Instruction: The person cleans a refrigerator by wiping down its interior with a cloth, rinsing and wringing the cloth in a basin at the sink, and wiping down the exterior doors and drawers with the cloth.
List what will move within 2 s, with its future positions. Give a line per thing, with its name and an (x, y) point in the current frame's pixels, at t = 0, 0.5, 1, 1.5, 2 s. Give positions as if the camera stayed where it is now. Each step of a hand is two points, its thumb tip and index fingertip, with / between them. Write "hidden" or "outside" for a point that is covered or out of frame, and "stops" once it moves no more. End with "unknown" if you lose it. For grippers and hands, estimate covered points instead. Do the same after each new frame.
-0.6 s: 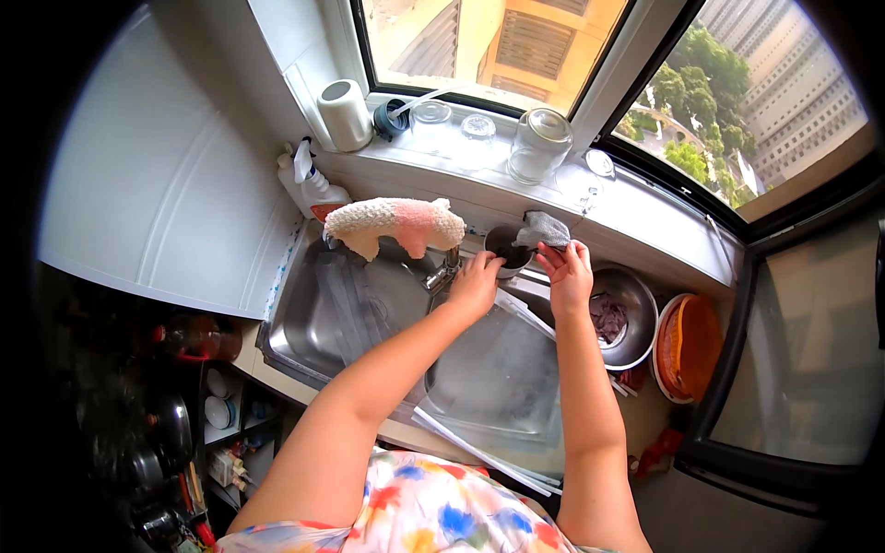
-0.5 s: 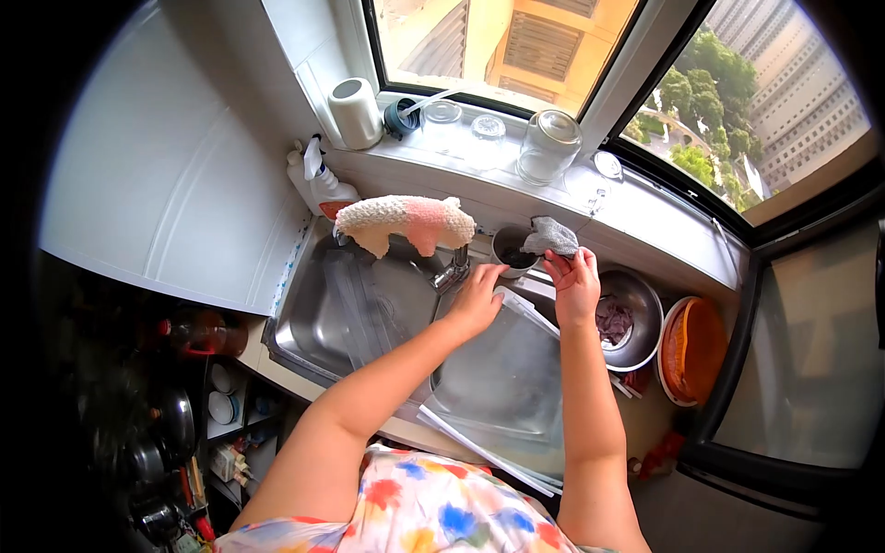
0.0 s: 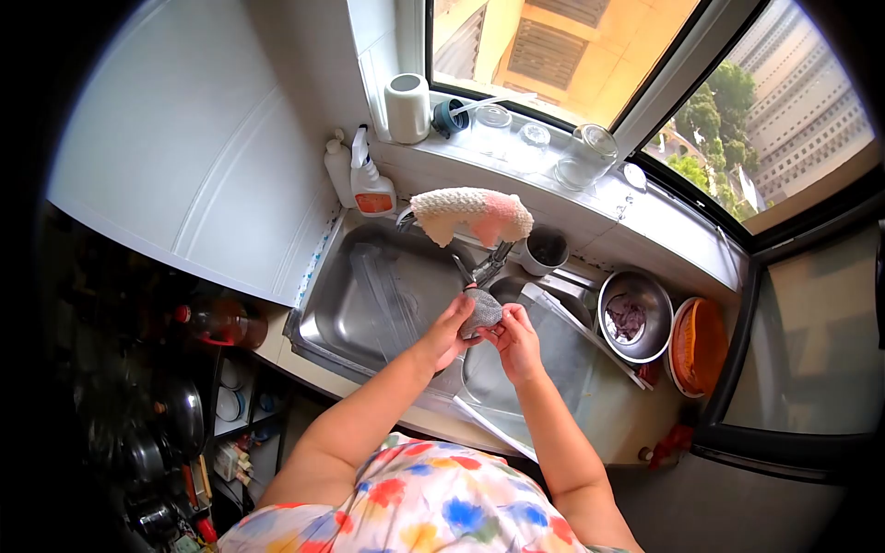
gray cleaning cloth: (480, 311) (351, 299) (321, 292) (308, 293) (302, 301)
white dish soap bottle: (339, 170) (339, 170) (339, 170) (337, 161) (322, 185)
left hand: (469, 298)/(478, 288) (348, 290)/(353, 274) (322, 281)/(328, 271) (305, 275)/(312, 270) (300, 284)/(308, 280)
right hand: (508, 311)/(503, 310) (372, 305)/(373, 295) (353, 229)/(365, 213) (326, 174)/(350, 151) (313, 197)/(333, 171)

